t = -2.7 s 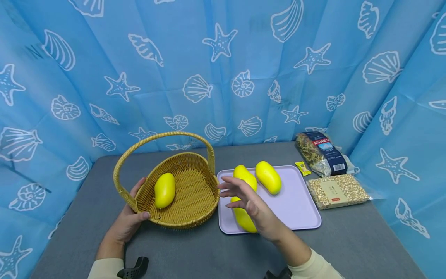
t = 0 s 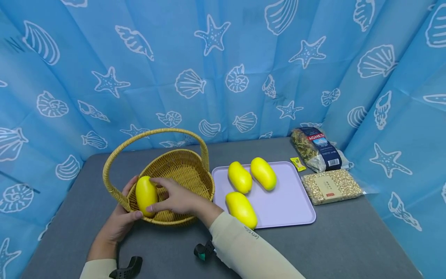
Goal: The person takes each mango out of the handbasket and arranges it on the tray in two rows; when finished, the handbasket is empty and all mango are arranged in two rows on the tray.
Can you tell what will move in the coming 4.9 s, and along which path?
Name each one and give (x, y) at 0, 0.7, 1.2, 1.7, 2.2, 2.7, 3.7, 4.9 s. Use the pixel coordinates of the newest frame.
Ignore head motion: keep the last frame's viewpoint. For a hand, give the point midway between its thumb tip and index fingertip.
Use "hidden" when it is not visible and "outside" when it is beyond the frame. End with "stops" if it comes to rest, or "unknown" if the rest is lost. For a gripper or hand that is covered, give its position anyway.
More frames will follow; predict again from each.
yellow mango: (146, 195) (145, 203) (150, 205) (151, 205) (154, 191) (165, 196) (228, 194) (270, 203)
right hand: (153, 192) (150, 201) (152, 200) (153, 201) (158, 191) (169, 194) (232, 192) (273, 202)

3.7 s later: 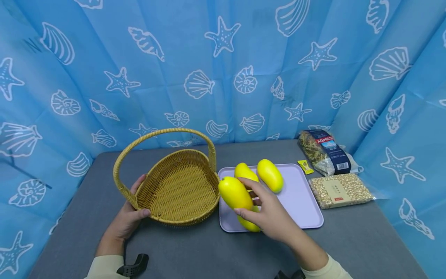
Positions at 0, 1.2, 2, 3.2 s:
yellow mango: (236, 195) (277, 205) (275, 207) (273, 208)
right hand: (239, 193) (280, 205) (280, 208) (284, 202)

